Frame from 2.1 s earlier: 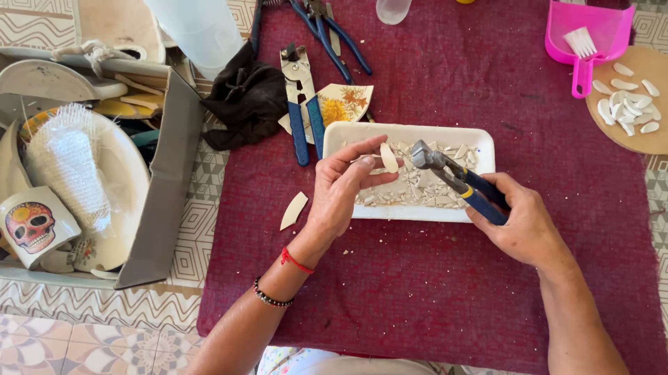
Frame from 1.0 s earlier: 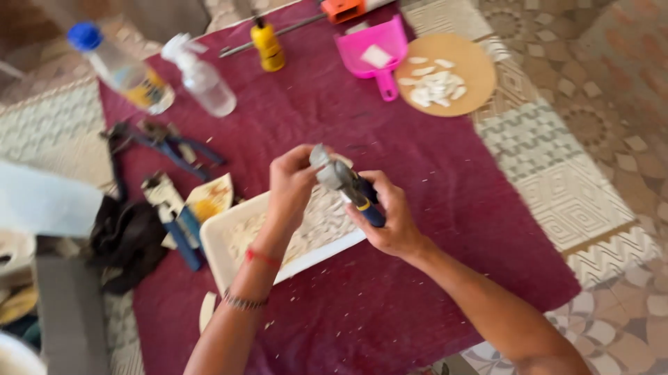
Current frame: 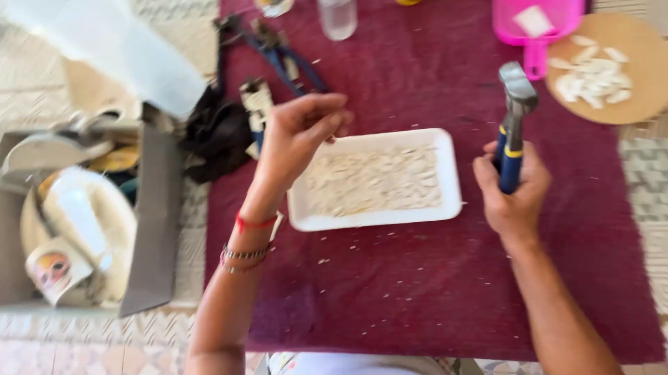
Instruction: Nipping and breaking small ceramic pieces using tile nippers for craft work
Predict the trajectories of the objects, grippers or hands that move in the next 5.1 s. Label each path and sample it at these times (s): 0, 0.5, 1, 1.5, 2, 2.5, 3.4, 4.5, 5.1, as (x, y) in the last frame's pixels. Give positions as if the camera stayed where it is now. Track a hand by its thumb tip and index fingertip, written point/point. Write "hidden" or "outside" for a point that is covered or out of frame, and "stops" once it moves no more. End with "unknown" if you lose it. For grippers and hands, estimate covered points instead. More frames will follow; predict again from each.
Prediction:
tile nippers with blue and yellow handles: (514, 125) (444, 150) (360, 185) (396, 157) (385, 162) (386, 159) (381, 166) stops
curved white ceramic shard: (277, 224) (277, 224) (276, 200) (321, 147) (328, 155) (331, 155) (335, 163) (323, 162) (319, 159)
left hand: (339, 117)/(343, 102) (274, 224)/(258, 207) (261, 202)/(262, 200) (313, 156)/(306, 121) (314, 157)/(310, 140) (309, 153)/(314, 142) (324, 161)/(320, 144) (328, 163)/(318, 154) (310, 153)/(303, 129)
right hand: (481, 158)/(489, 152) (404, 175)/(407, 167) (358, 204)/(359, 176) (393, 188)/(402, 163) (391, 189)/(401, 163) (388, 187)/(402, 163) (384, 194)/(398, 166) stops

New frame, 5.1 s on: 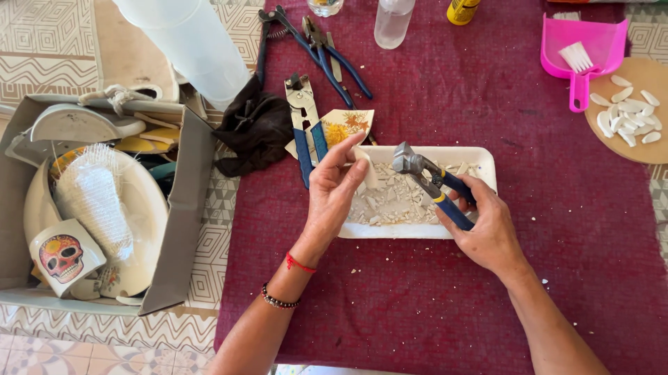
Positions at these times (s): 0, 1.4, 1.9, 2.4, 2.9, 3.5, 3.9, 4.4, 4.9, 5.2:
tile nippers with blue and yellow handles: (431, 181) (424, 191) (422, 194) (423, 194) (429, 193) stops
curved white ceramic shard: (366, 168) (359, 172) (359, 174) (371, 167) (381, 169) stops
left hand: (365, 161)/(360, 134) (379, 174)/(372, 165) (381, 176)/(374, 167) (370, 168)/(371, 159) (380, 173)/(378, 153) (380, 176)/(376, 164) stops
right hand: (436, 212)/(452, 184) (448, 222)/(452, 184) (451, 223)/(454, 198) (449, 225)/(453, 199) (444, 222)/(454, 191) (441, 222)/(452, 193) (445, 222)/(453, 198) (447, 225)/(454, 202) (446, 224)/(455, 201) (453, 220)/(458, 206)

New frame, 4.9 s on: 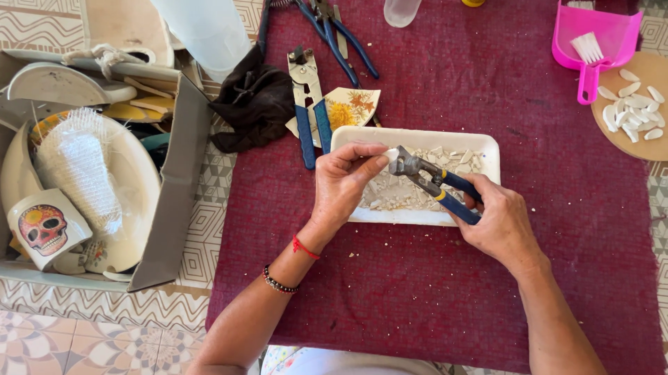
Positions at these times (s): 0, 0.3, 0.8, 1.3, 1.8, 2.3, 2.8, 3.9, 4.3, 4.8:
tile nippers with blue and yellow handles: (433, 181) (434, 181) (435, 176) (442, 170) (442, 171) (435, 177) stops
left hand: (386, 160)/(382, 148) (385, 159)/(381, 147) (384, 153)/(380, 129) (368, 144)/(365, 134) (381, 150)/(372, 145) (386, 156)/(386, 145) (388, 156)/(386, 146) (388, 158)/(385, 149) (388, 158)/(386, 147) (382, 155)/(378, 136)

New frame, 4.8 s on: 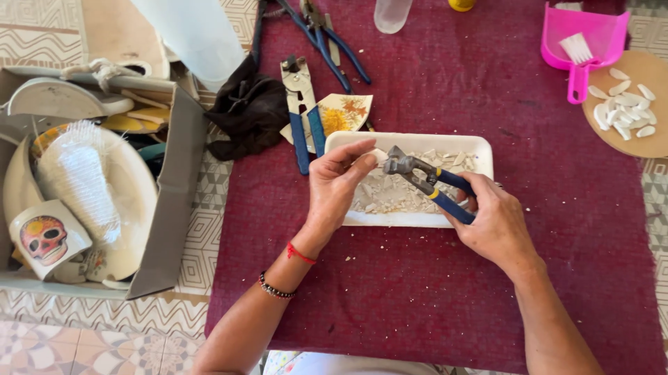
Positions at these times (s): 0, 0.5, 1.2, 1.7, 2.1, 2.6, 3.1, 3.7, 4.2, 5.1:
left hand: (373, 160)/(369, 141) (381, 163)/(376, 148) (380, 164)/(377, 151) (376, 160)/(372, 144) (376, 160)/(369, 138) (370, 153)/(370, 131) (371, 155)/(371, 142) (384, 164)/(384, 151) (383, 166)/(385, 156) (376, 160)/(374, 148)
right hand: (444, 214)/(454, 178) (439, 213)/(451, 184) (438, 213)/(452, 193) (442, 209)/(454, 196) (439, 215)/(453, 186) (437, 213)/(452, 180) (437, 214)/(452, 181) (437, 215)/(449, 186) stops

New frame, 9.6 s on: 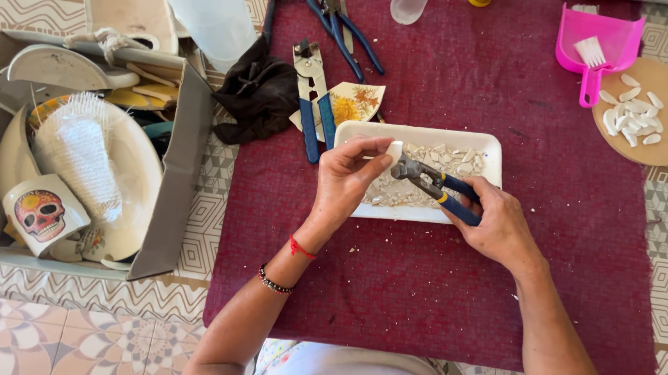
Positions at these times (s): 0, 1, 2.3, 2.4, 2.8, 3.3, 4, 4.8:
tile nippers with blue and yellow handles: (435, 185) (434, 188) (434, 184) (435, 184) (432, 184) (433, 184) (460, 170) (523, 132)
left hand: (390, 158)/(389, 141) (389, 159)/(391, 143) (388, 157)/(387, 144) (390, 159)/(389, 145) (389, 159)/(391, 147) (387, 155)/(386, 144) (374, 146)/(381, 131) (293, 120)/(304, 99)
right hand: (445, 213)/(457, 189) (447, 210)/(456, 198) (446, 214)/(459, 182) (446, 216)/(459, 182) (447, 213)/(460, 189) (448, 207)/(460, 194) (462, 193)/(488, 170) (515, 159)/(529, 152)

